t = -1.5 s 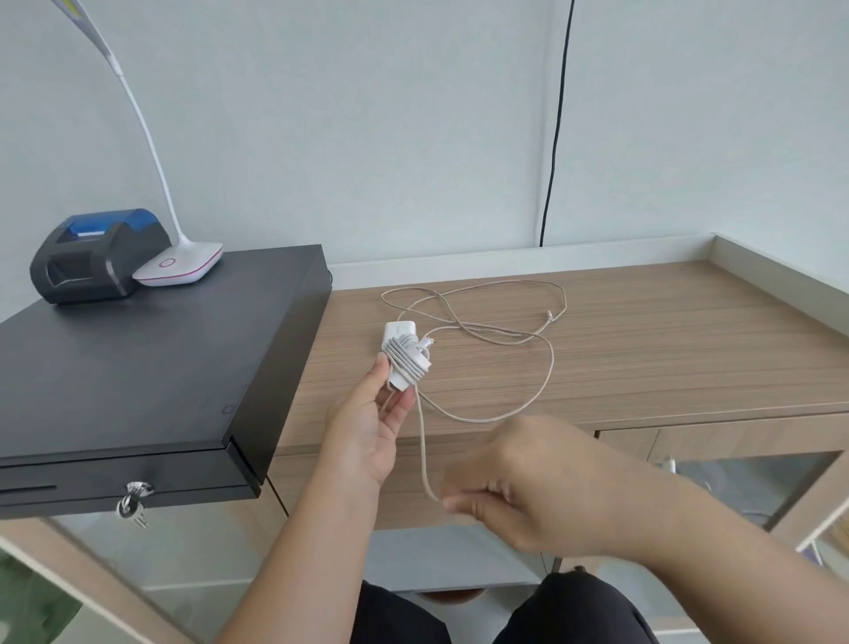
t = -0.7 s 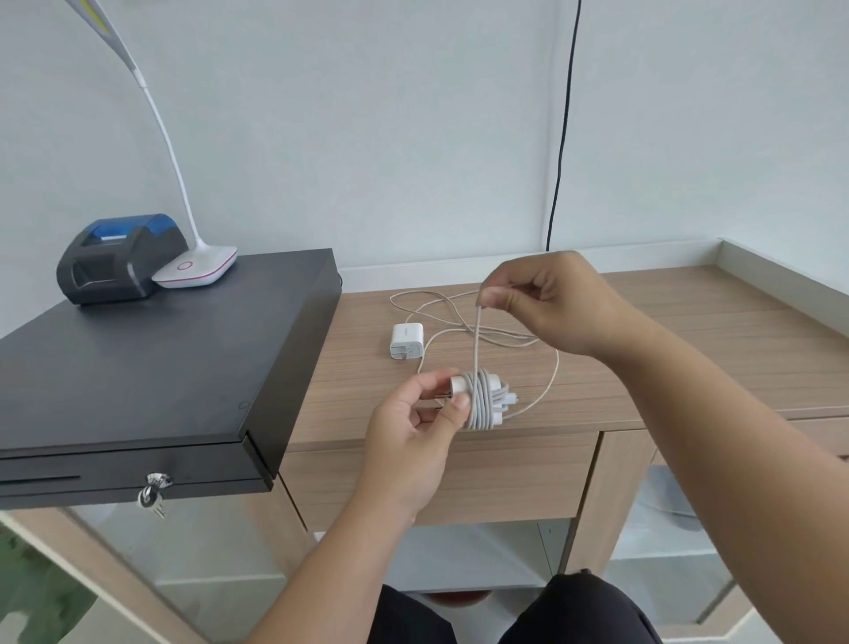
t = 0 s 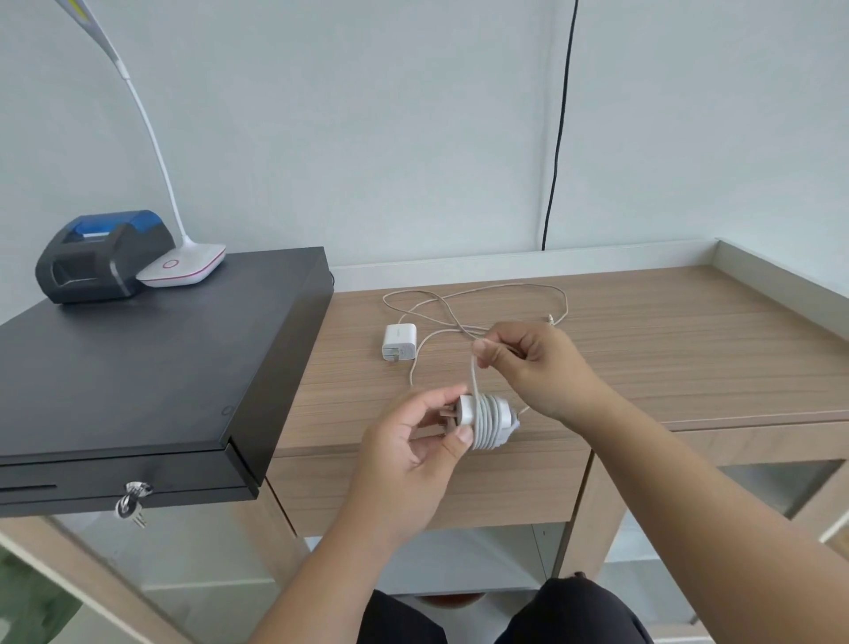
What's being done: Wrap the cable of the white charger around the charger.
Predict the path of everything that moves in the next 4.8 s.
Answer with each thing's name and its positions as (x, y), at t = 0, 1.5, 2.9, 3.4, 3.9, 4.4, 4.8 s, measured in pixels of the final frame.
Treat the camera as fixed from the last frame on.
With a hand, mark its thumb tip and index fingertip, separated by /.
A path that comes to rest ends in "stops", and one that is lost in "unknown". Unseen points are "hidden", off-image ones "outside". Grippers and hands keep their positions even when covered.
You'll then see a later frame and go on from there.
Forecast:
white charger with cable: (486, 420) (440, 365) (409, 315) (411, 329) (415, 339) (404, 356) (408, 361)
left hand: (471, 428)/(472, 389) (421, 372)/(418, 347) (386, 300)/(416, 301) (395, 298)/(425, 305) (404, 312)/(432, 318) (406, 326)/(417, 337) (400, 334)/(420, 331)
right hand: (473, 341)/(481, 367) (452, 412)/(463, 418) (428, 316)/(422, 317) (412, 332)/(416, 294) (418, 338)/(424, 315) (439, 346)/(439, 351) (450, 348)/(457, 363)

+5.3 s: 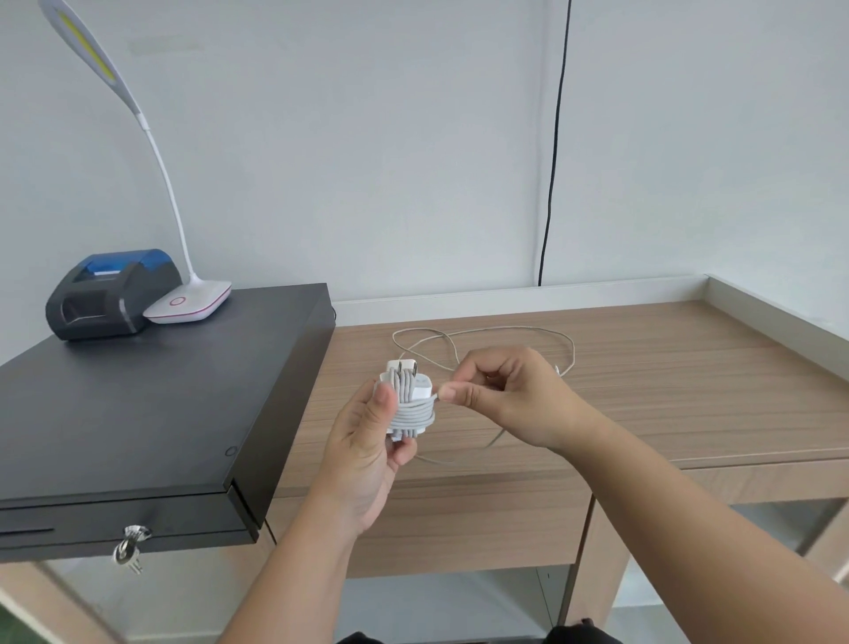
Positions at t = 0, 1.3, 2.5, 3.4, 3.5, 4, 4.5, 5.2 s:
white charger with cable: (409, 404) (403, 405) (415, 421) (402, 433) (401, 443) (399, 465) (404, 471) (414, 469)
left hand: (398, 389)/(425, 385) (433, 401)/(419, 376) (397, 415)/(415, 402) (414, 450)/(422, 416) (419, 456)/(419, 414) (415, 502)/(425, 445) (446, 514)/(428, 457) (456, 509)/(432, 454)
right hand: (436, 389)/(450, 399) (431, 393)/(438, 394) (436, 394)/(451, 381) (445, 417)/(438, 409) (443, 430)/(438, 422) (439, 468)/(434, 457) (443, 468)/(432, 463) (452, 467)/(445, 466)

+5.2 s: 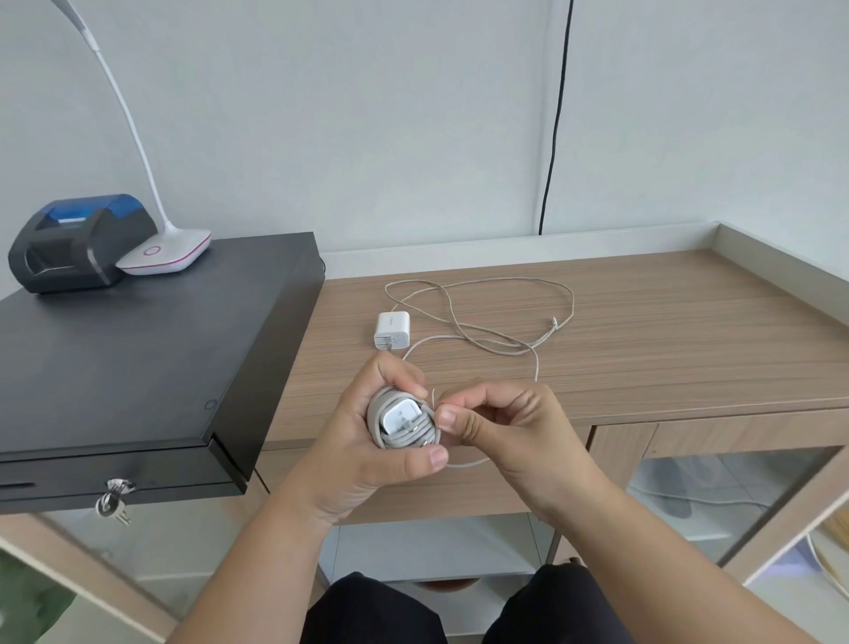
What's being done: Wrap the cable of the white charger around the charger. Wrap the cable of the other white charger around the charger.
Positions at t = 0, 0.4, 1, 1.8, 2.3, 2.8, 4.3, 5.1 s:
white charger with cable: (402, 421) (405, 426) (444, 409) (452, 405) (447, 400) (408, 383) (357, 354) (362, 309)
left hand: (445, 461)/(421, 405) (448, 471)/(420, 407) (445, 414)/(439, 370) (453, 420)/(451, 373) (454, 406)/(440, 368) (402, 386)/(382, 351) (368, 362)/(361, 322) (366, 312)/(371, 313)
right hand: (442, 418)/(435, 418) (436, 425)/(436, 430) (466, 413)/(464, 403) (480, 409)/(475, 408) (475, 396)/(469, 391) (475, 404)/(474, 365) (390, 356)/(379, 316) (370, 328)/(378, 315)

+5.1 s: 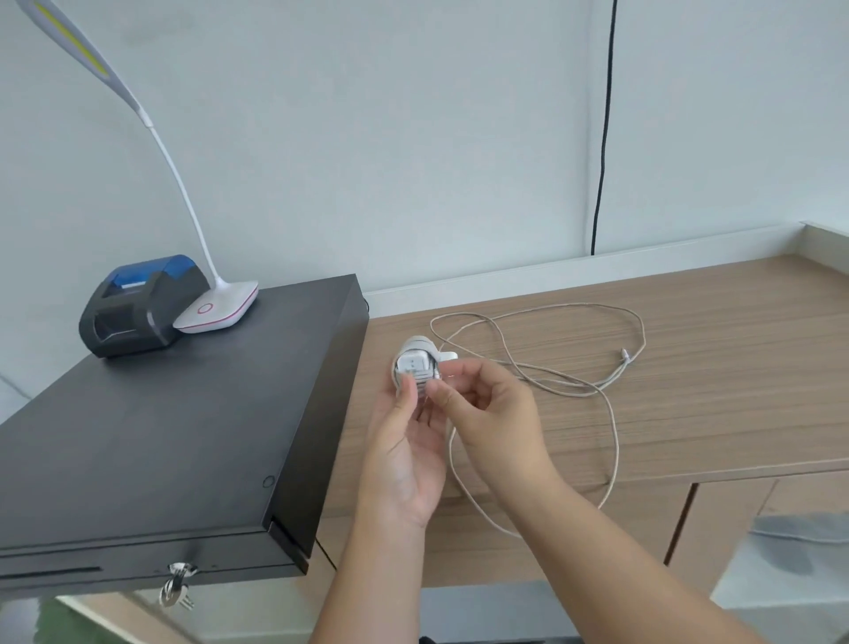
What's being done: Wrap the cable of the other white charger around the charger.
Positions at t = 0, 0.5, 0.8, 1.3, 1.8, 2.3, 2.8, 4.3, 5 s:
white charger with cable: (418, 365) (441, 414) (443, 422) (452, 412) (461, 408) (465, 411) (464, 421) (457, 453) (452, 484)
left hand: (424, 370)/(425, 363) (434, 384)/(434, 382) (452, 402)/(449, 392) (447, 394)/(452, 385) (477, 407)/(464, 390) (496, 405)/(461, 379) (476, 405)/(451, 390) (453, 422)/(456, 424) (417, 403)/(483, 459)
right hand: (428, 386)/(437, 372) (468, 412)/(459, 404) (460, 428)/(465, 421) (471, 413)/(484, 416) (489, 414)/(503, 426) (495, 400)/(502, 405) (511, 396)/(517, 401) (487, 409)/(491, 407) (479, 458)/(457, 447)

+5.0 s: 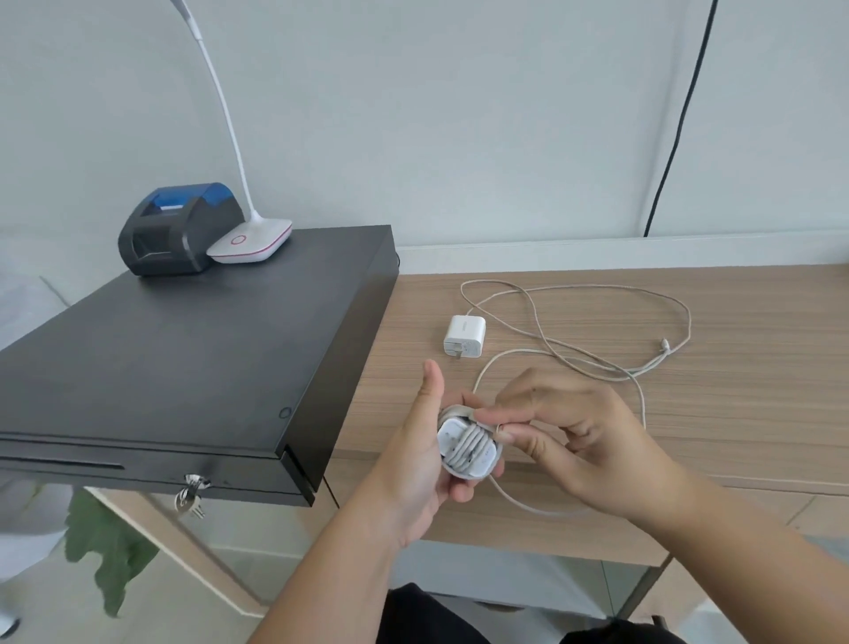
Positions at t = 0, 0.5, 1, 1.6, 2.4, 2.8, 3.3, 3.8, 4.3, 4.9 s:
white charger with cable: (467, 444) (474, 450) (482, 462) (496, 485) (503, 439) (508, 430) (508, 430) (508, 431) (485, 409) (418, 376)
left hand: (442, 358)/(501, 425) (456, 363)/(504, 430) (469, 392)/(482, 443) (496, 443)/(505, 461) (498, 429)/(510, 409) (506, 432)/(519, 401) (510, 436)/(523, 407) (514, 426)/(517, 404) (478, 419)/(483, 375) (448, 392)/(432, 354)
right hand: (500, 423)/(478, 408) (505, 438)/(489, 417) (531, 448)/(500, 434) (522, 482)/(519, 474) (535, 447)/(523, 433) (537, 436)/(534, 432) (539, 442)/(533, 430) (523, 426)/(535, 442) (532, 381)/(515, 395) (542, 351)/(528, 345)

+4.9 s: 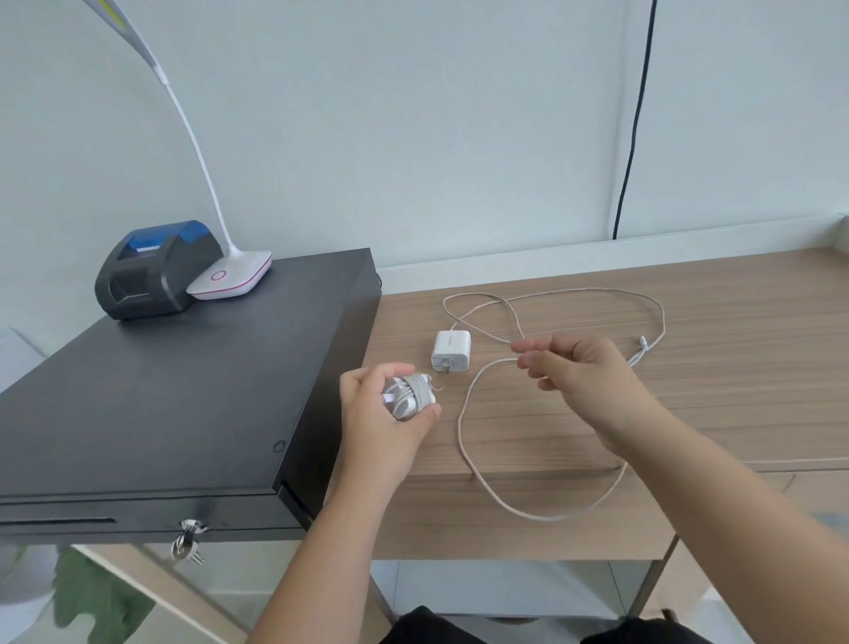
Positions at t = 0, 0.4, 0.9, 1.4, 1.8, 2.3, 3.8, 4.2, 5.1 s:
white charger with cable: (409, 396) (399, 382) (396, 382) (391, 390) stops
white charger with cable: (451, 351) (450, 351) (473, 342) (519, 350) (521, 337) (452, 318) (527, 415) (483, 384) (547, 482)
left hand: (440, 409)/(421, 373) (422, 386)/(399, 362) (399, 383)/(390, 349) (527, 342)/(526, 322) (522, 332)/(523, 309) (448, 315)/(452, 308) (528, 433)/(523, 383) (485, 381)/(474, 359) (545, 481)/(542, 427)
right hand: (526, 360)/(512, 355) (466, 372)/(456, 327) (476, 362)/(485, 306) (520, 394)/(546, 304) (542, 298)/(519, 251) (506, 356)/(481, 356) (521, 367)/(514, 413) (523, 431)/(522, 452) (539, 387)/(570, 423)

